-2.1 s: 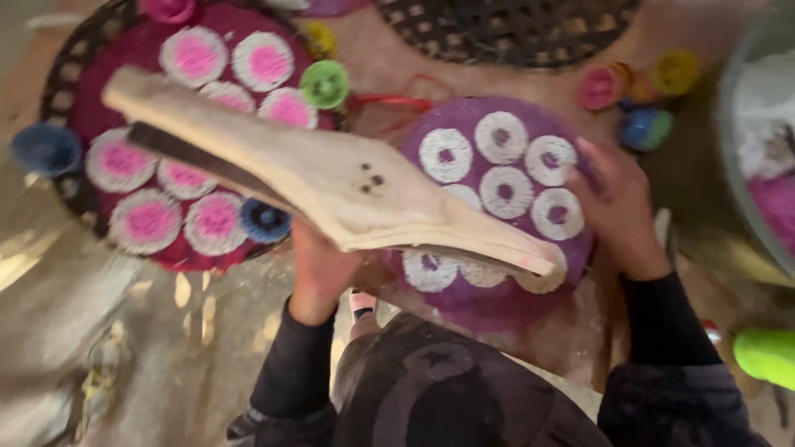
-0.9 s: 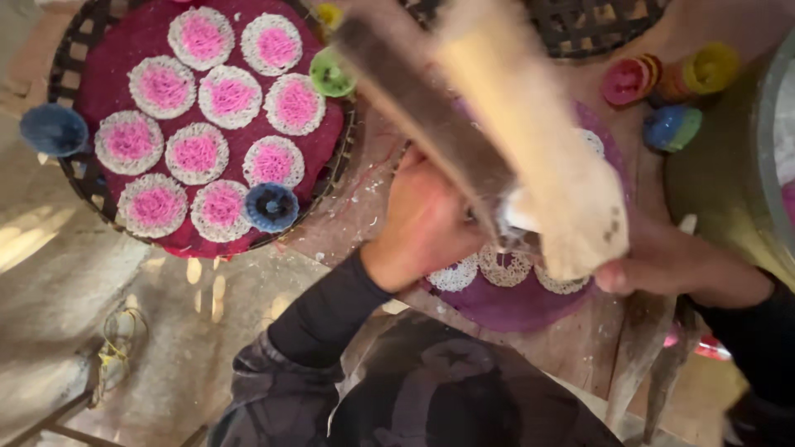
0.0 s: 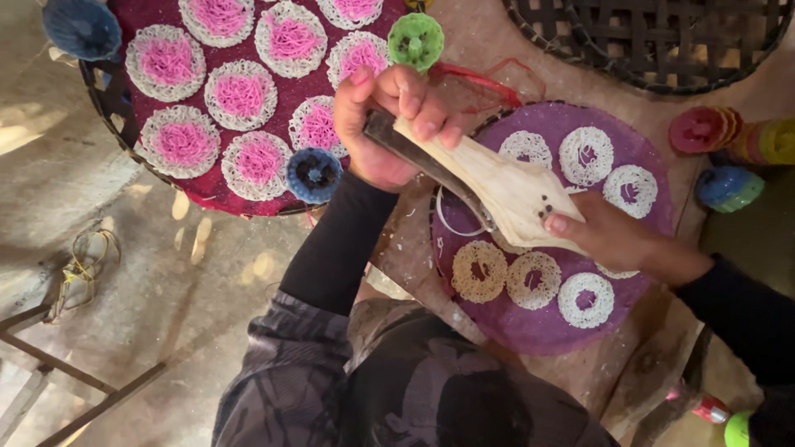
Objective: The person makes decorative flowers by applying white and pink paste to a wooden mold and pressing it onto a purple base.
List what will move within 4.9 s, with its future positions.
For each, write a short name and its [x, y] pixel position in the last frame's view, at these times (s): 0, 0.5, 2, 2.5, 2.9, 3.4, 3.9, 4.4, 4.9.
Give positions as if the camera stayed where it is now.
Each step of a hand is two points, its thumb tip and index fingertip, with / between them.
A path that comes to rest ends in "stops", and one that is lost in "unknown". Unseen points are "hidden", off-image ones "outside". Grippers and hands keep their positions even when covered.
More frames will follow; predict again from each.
pale wooden press with black nozzle: [515, 202] [537, 211] [430, 126] [423, 131] [508, 149] outside [623, 62] stops
white plastic ring mold: [463, 209] [463, 209] [474, 204] [654, 74] [657, 62] stops
weathered wooden press handle with white plunger: [648, 366] [648, 366] [648, 366] [648, 366] [648, 366] [648, 366] [648, 366] [692, 376] [597, 284]
dark wooden press barrel with red nozzle: [683, 395] [683, 395] [683, 395] [683, 395] [683, 395] [683, 395] [683, 395] [614, 338] [538, 275]
left hand: [359, 72]/[403, 115] [391, 95]/[417, 130] [465, 167]/[442, 114] [455, 169]/[437, 120] [528, 182]/[524, 144] [488, 196]/[470, 197] [472, 215]/[466, 213] [692, 257]/[716, 174] [497, 80]/[558, 149]
right hand: [552, 221]/[543, 226] [563, 226]/[580, 247] [463, 239]/[494, 172] [617, 99]/[717, 27] [560, 189]/[539, 161] outside [683, 340]/[766, 346] [646, 409]/[677, 389] [624, 317]/[575, 327]

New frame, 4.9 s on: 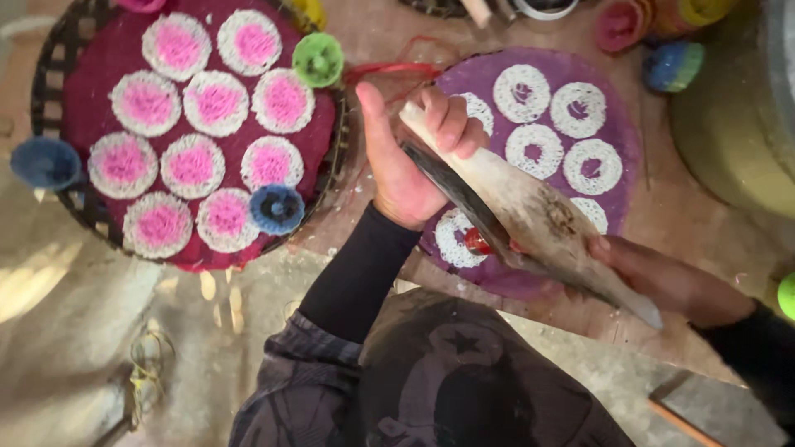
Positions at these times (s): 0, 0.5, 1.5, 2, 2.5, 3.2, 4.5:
weathered wooden press handle with white plunger: [547, 221] [469, 222] [502, 206] [670, 211] hidden outside [656, 265]
dark wooden press barrel with red nozzle: [494, 233] [458, 229] [429, 209] [513, 223] [503, 213] [535, 238] [438, 151]
left hand: [352, 81]/[429, 117] [326, 135]/[370, 171] [498, 227]/[489, 162] [536, 209]/[528, 183] [504, 265]/[522, 229] [563, 284]/[584, 230] [502, 168]/[504, 169]
right hand: [596, 241]/[564, 268] [535, 224]/[559, 255] [562, 218]/[555, 213] [603, 108]/[615, 86] [667, 259]/[711, 237] outside [609, 242]/[612, 245]

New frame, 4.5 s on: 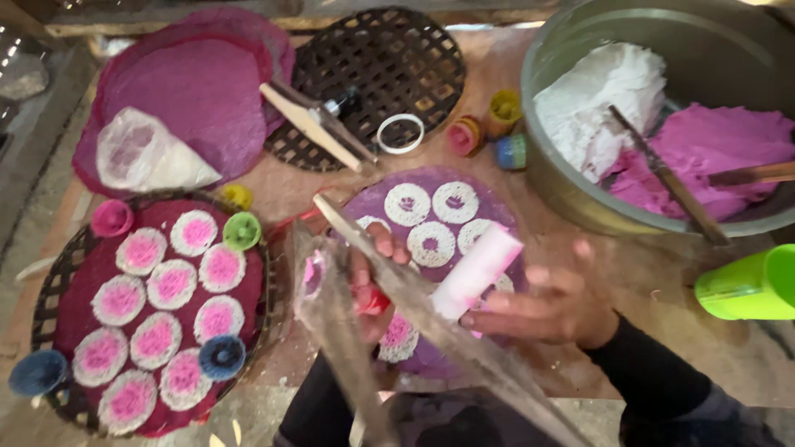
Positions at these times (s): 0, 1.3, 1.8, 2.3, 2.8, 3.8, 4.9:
weathered wooden press handle with white plunger: [441, 333] [346, 276] [342, 270] [367, 268] [361, 275] [354, 280] [348, 262]
dark wooden press barrel with red nozzle: [323, 286] [257, 342] [314, 347] [355, 347] [393, 342] [391, 338] [386, 318]
dark wooden spatula: [668, 176] [650, 91] [657, 76] stops
long brown wooden spatula: [753, 175] [753, 175] outside outside [756, 63] [762, 68] [784, 100]
left hand: [349, 290]/[362, 287] [294, 298]/[288, 276] [278, 283]/[293, 259] [293, 299]/[308, 272] [299, 322]/[307, 299] [290, 319]/[302, 296] [299, 275]/[331, 274]
right hand: [482, 312]/[470, 317] [684, 99]/[696, 112] [740, 141]/[757, 139] outside [689, 116]/[699, 124] [687, 114]/[695, 120] [689, 164]/[700, 162]

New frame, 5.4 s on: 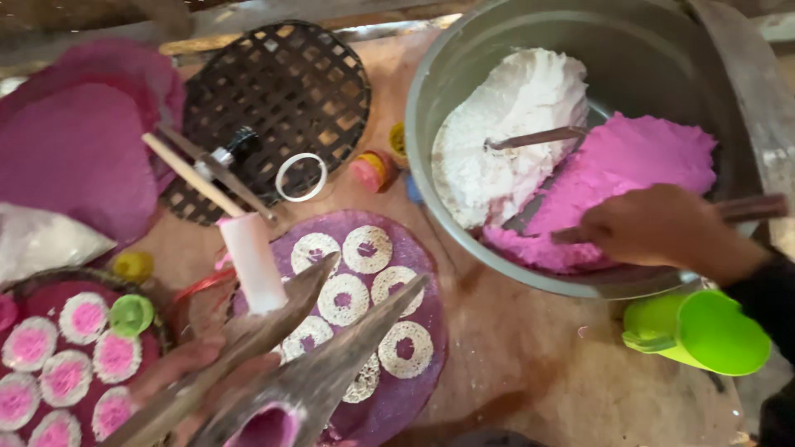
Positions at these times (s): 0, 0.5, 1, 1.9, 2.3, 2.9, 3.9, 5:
weathered wooden press handle with white plunger: [242, 341] [279, 333] [246, 306] [409, 183] [342, 199] [326, 237] [222, 253] [446, 314]
dark wooden press barrel with red nozzle: [273, 420] [345, 374] [319, 347] [448, 236] [393, 255] [376, 284] [291, 266] [256, 378]
long brown wooden spatula: [677, 220] [651, 210] [584, 229] [692, 287] [641, 348] [587, 334] [533, 287] hidden
left hand: [208, 358]/[234, 344] [339, 337]/[320, 326] [313, 315]/[285, 296] [444, 274]/[426, 238] [393, 254]/[378, 230] [377, 277]/[348, 248] [323, 292]/[314, 233] [282, 393]/[262, 348]
right hand: [585, 234]/[592, 235] [649, 219]/[646, 206] [608, 241]/[591, 226] [531, 284]/[534, 272] [524, 325]/[535, 311] [458, 326]/[468, 313] [536, 301]/[527, 288] [437, 346]/[416, 308]

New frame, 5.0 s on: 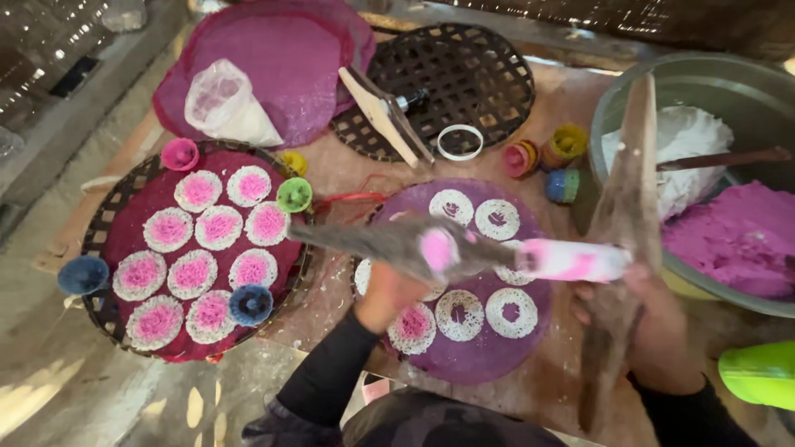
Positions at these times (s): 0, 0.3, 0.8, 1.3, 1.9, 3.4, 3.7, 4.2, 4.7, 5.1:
weathered wooden press handle with white plunger: [625, 255] [572, 251] [533, 264] [471, 244] [396, 244] [393, 246] [452, 249] [451, 254] [493, 255] [507, 302]
dark wooden press barrel with red nozzle: [435, 250] [444, 280] [458, 292] [426, 279] [307, 287] [358, 271] [422, 276] [421, 275] [455, 284] [469, 315]
left hand: [458, 267]/[444, 230] [474, 298]/[457, 262] [484, 315]/[473, 290] [446, 291]/[434, 255] [198, 259]/[250, 202] [206, 223]/[258, 230] [305, 208]/[331, 221] [319, 210]/[341, 223] [318, 199]/[366, 215] [382, 236]/[402, 264]
right hand: [619, 272]/[577, 252] [553, 291]/[585, 211] [515, 305]/[537, 223] [520, 284]/[499, 247] [482, 251]/[472, 269] [474, 258]/[461, 257] [523, 255]/[519, 267] [507, 260]/[507, 276] [567, 270]/[549, 292] [569, 318]/[576, 335]

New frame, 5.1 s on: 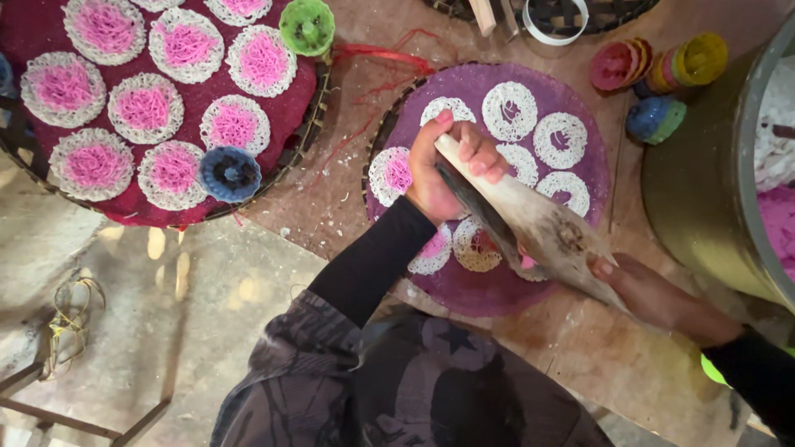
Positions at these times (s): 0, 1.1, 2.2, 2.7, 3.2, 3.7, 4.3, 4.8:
weathered wooden press handle with white plunger: [549, 233] [611, 247] [609, 163] [569, 141] [544, 103] [495, 89] [504, 63] [570, 75]
dark wooden press barrel with red nozzle: [499, 233] [562, 249] [553, 162] [529, 151] [494, 115] [453, 104] [455, 70] [527, 78]
left hand: [442, 113]/[456, 159] [541, 108]/[547, 152] outside/[533, 57] [475, 12]/[491, 54] outside/[440, 3] outside/[389, 3] outside outside
right hand: [596, 262]/[586, 275] [652, 287]/[624, 288] [644, 199]/[614, 219] [610, 170]/[598, 207] [590, 145]/[562, 157] [539, 126]/[547, 162] [545, 114]/[548, 125] [608, 114]/[603, 160]

